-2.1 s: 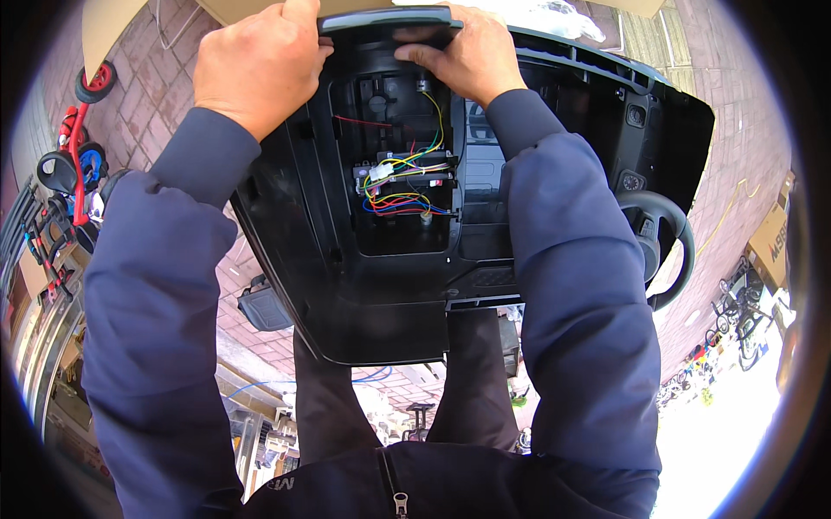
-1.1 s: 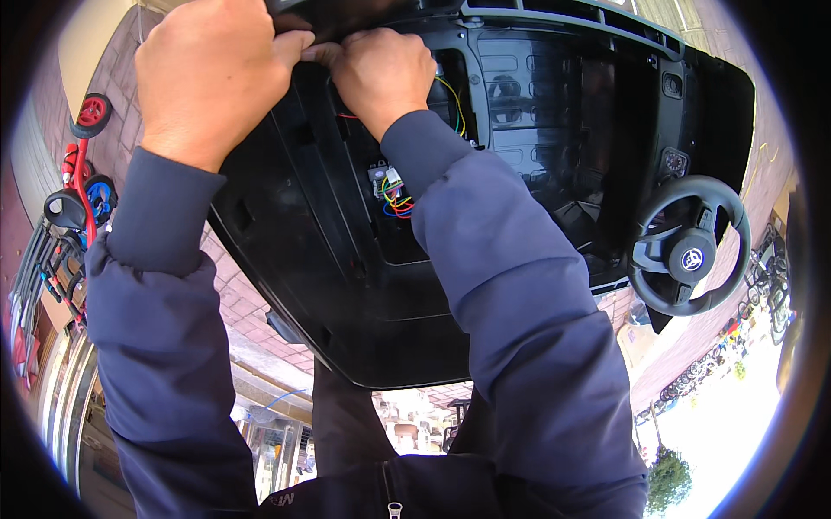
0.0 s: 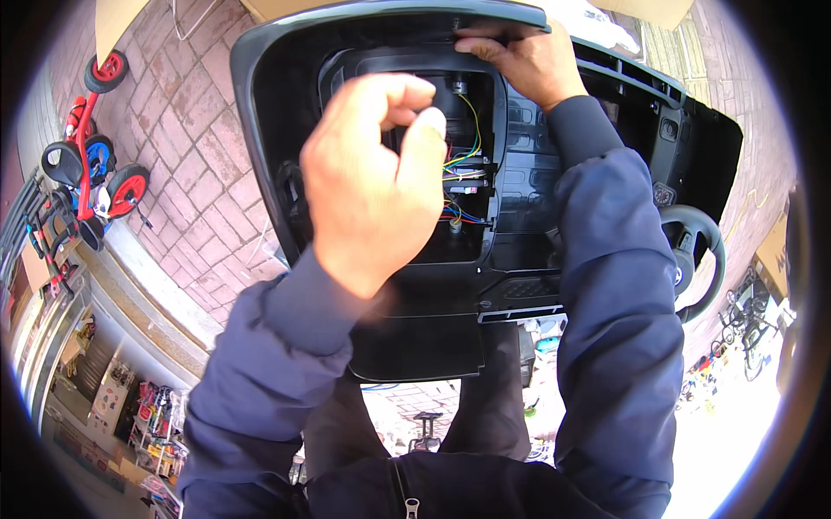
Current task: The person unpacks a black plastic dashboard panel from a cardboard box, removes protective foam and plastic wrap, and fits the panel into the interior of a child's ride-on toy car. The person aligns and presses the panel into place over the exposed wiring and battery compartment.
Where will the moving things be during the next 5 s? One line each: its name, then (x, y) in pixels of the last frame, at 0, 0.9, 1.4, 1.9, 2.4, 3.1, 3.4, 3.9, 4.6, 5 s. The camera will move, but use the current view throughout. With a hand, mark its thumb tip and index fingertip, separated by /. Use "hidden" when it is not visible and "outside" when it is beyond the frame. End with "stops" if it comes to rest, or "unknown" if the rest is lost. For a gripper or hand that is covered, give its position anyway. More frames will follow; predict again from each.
black U-shaped plastic body panel: (279, 195) (285, 200) (298, 215) (323, 220) (329, 221) (336, 214) (331, 199) (328, 184) (323, 194) (334, 208)
left hand: (440, 117)/(417, 86) (424, 44)/(432, 41) (348, 33)/(339, 1) (339, 43)/(341, 37) (344, 171)/(337, 108) (351, 187)/(330, 107) (353, 204)/(329, 126) (359, 201)/(319, 109) (348, 112)/(358, 53) (414, 111)/(425, 86)
right hand: (465, 48)/(473, 33) (469, 48)/(475, 26) (466, 58)/(472, 40) outside outside/(471, 2) (461, 62)/(449, 33) (453, 78)/(474, 55) (451, 100)/(469, 67) (475, 99)/(484, 84) (474, 92)/(483, 83)

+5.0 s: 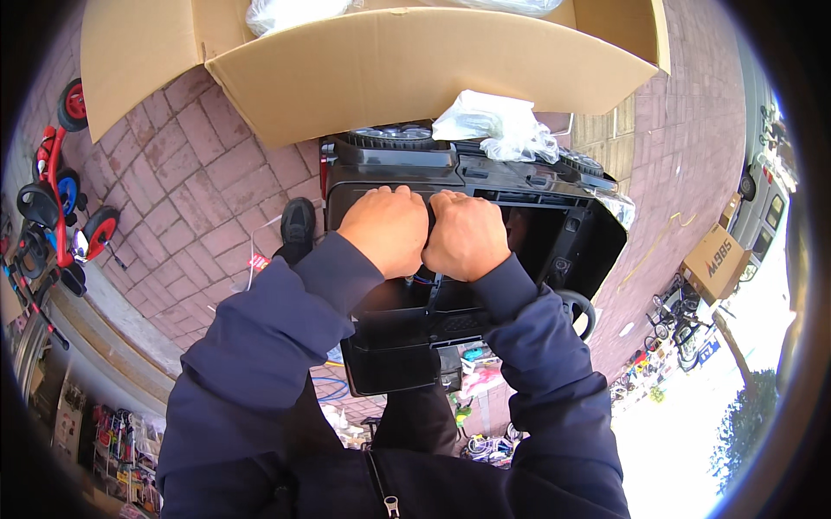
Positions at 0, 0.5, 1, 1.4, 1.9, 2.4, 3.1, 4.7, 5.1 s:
black U-shaped plastic body panel: (345, 305) (344, 294) (347, 301) (346, 309) (364, 301) (363, 281) (318, 321) (342, 388) (335, 371)
left hand: (396, 241)/(402, 216) (394, 228)/(398, 207) (382, 233)/(363, 168) (352, 262)/(348, 241) (380, 250)/(379, 244) (329, 244)/(343, 236) (337, 273)/(353, 256) (327, 363)/(329, 355) (333, 355)/(335, 347)
right hand: (435, 230)/(442, 220) (471, 203)/(457, 170) (452, 177)/(451, 181) (445, 158)/(449, 156) (357, 160)/(380, 162) (351, 204)/(349, 168) (337, 386)/(334, 376) (346, 414)/(345, 430) (351, 399)/(345, 393)

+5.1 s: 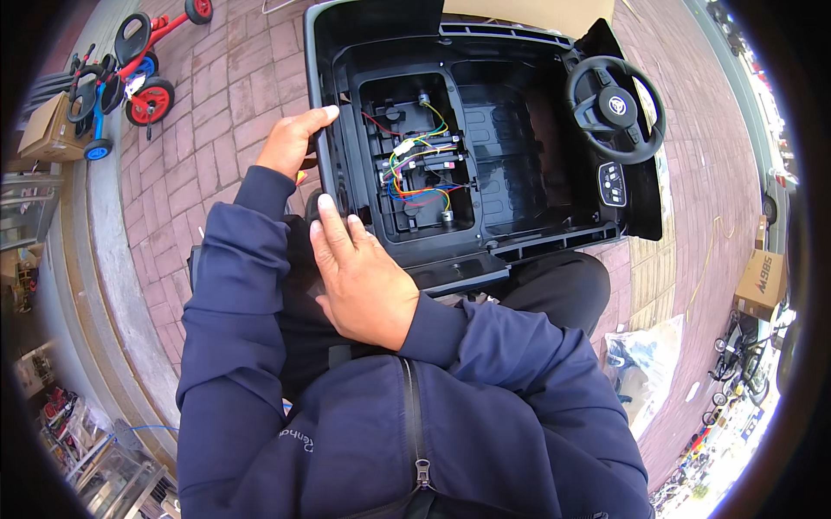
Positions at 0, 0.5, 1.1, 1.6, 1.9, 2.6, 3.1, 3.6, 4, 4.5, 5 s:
black U-shaped plastic body panel: (322, 143) (380, 159) (385, 143) (329, 151) (323, 145) (334, 140) (349, 136) (364, 122) (347, 128) (390, 112) (412, 110)
left hand: (331, 108)/(336, 126) (345, 171)/(352, 187) (332, 138)/(347, 153) (346, 168)/(347, 178) (331, 167)/(340, 172) (350, 181)/(357, 171) (397, 252)/(353, 218) (419, 249)/(369, 223) (417, 245)/(369, 218) (348, 165)/(358, 177) (363, 170)/(376, 186)
right hand: (324, 292)/(319, 223) (286, 183)/(281, 77) (350, 132)/(358, 85) (418, 313)/(427, 268) (415, 309)/(434, 281) (430, 268)/(449, 251) (447, 259)/(457, 235) (306, 227)/(321, 35) (291, 137)/(296, 69) (366, 118)/(366, 120) (380, 125)/(388, 125)

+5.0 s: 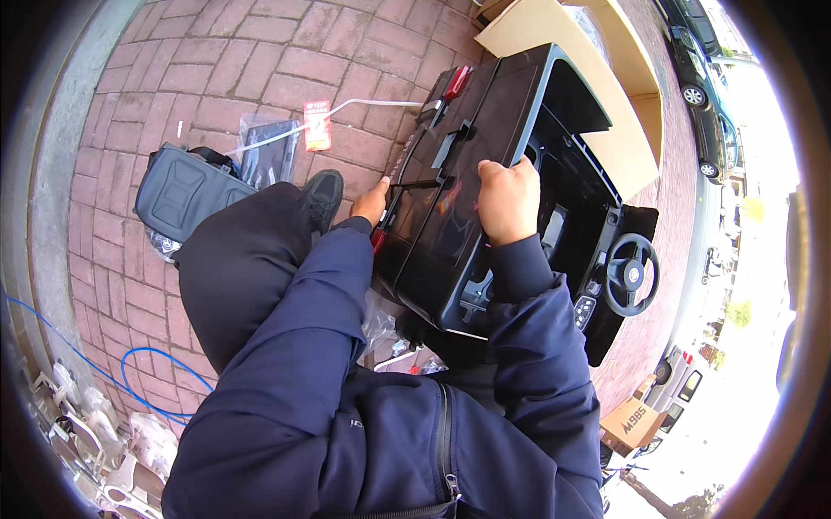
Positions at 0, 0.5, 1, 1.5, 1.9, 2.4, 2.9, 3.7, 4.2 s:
black U-shaped plastic body panel: (480, 169) (461, 166) (457, 156) (475, 163) (465, 163) (458, 164) (467, 157) (470, 169) (466, 166)
left hand: (384, 176)/(376, 193) (378, 179)/(374, 197) (373, 189)/(363, 209) (373, 196)/(372, 213) (422, 138)/(414, 158) (455, 181)/(458, 145) (464, 175)/(454, 166) (476, 51)/(468, 74) (467, 80)/(469, 84)
right hand: (477, 179)/(481, 183) (457, 259)/(453, 223) (450, 329)/(484, 269) (409, 258)/(461, 201) (525, 295)/(526, 270) (514, 284)/(486, 297) (494, 301)/(486, 305) (517, 29)/(518, 47) (510, 17)/(511, 30)

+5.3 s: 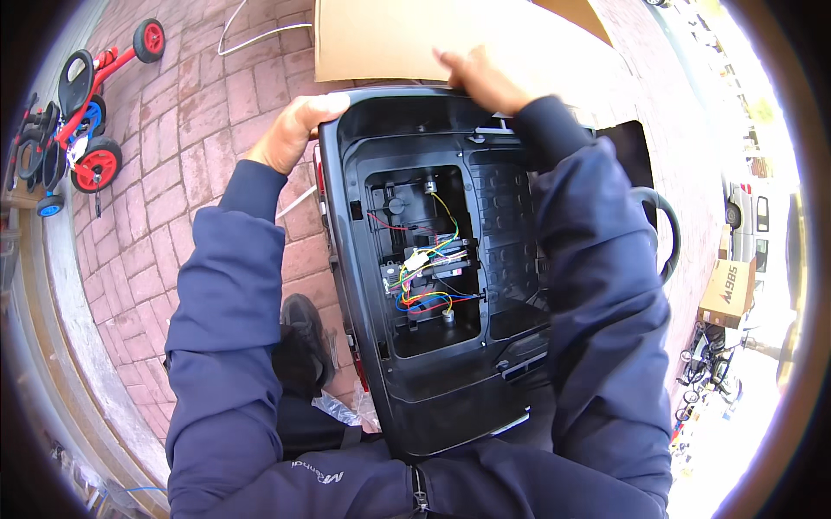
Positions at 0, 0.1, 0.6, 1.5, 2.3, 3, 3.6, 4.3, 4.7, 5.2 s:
black U-shaped plastic body panel: (348, 272) (347, 272) (340, 279) (353, 285) (305, 248) (325, 243) (336, 216) (355, 225) (346, 215) (320, 237)
black ride-on toy car: (500, 253) (500, 253) (500, 253) (497, 240) (484, 232) (502, 202) stops
dark grey toy car seat: (197, 383) (197, 383) (197, 383) (197, 383) (197, 383) (197, 383) (227, 363) (197, 409) stops
flat black panel in clear plastic bag: hidden hidden hidden hidden hidden (296, 437) (296, 437) (296, 437) (297, 440) outside
left hand: (336, 97)/(359, 113) (335, 98)/(358, 114) (325, 97)/(350, 99) (382, 348)/(354, 308) (438, 355)/(419, 331) (244, 393)/(240, 390) (262, 369)/(272, 371) (219, 405)/(224, 393) (311, 380)/(305, 385) (171, 482)/(141, 462)
right hand: (443, 65)/(451, 67) (440, 55)/(450, 56) (439, 55)/(439, 44) (470, 391)/(478, 363) (515, 299)/(503, 295) (497, 331)/(489, 312) (510, 323)/(507, 307) (518, 314)/(517, 307) (515, 319)/(513, 308) (469, 370)/(485, 314)

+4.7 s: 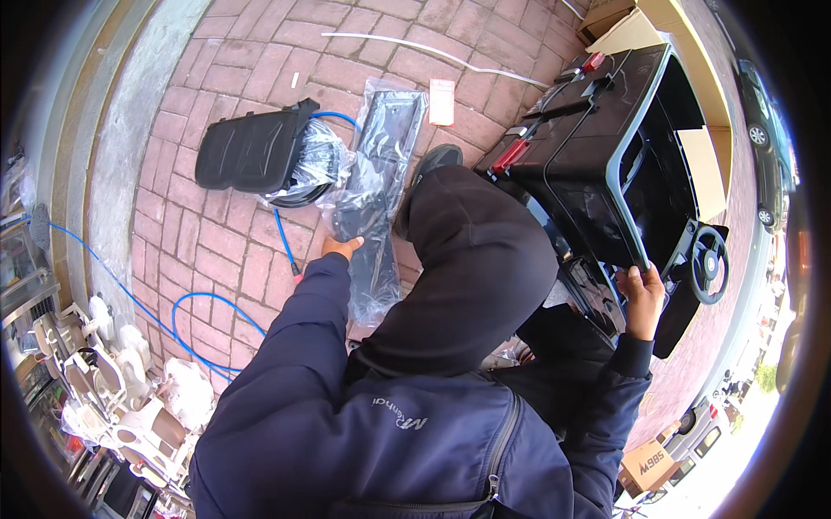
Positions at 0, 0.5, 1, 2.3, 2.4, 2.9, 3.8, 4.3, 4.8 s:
black U-shaped plastic body panel: (610, 117) (650, 107) stops
flat black panel in clear plastic bag: (366, 253) (491, 80) (732, 263) (705, 252) (702, 254) (693, 287) (693, 353) (679, 345) (672, 324)
left hand: (357, 236)/(341, 239) (316, 83)/(310, 25) (695, 109)/(691, 106) (681, 122)/(670, 121) (686, 138)/(675, 137) (693, 198)/(681, 202) (658, 283)/(649, 278) (669, 287)/(658, 284) (688, 262)/(671, 267)
right hand: (632, 266)/(629, 261) (635, 251)/(651, 227) (697, 290)/(681, 274) (673, 284)/(664, 271) (672, 285)/(660, 271) (677, 287)/(665, 269) (648, 287)/(654, 290) (666, 279)/(669, 287) (663, 275)/(661, 278)

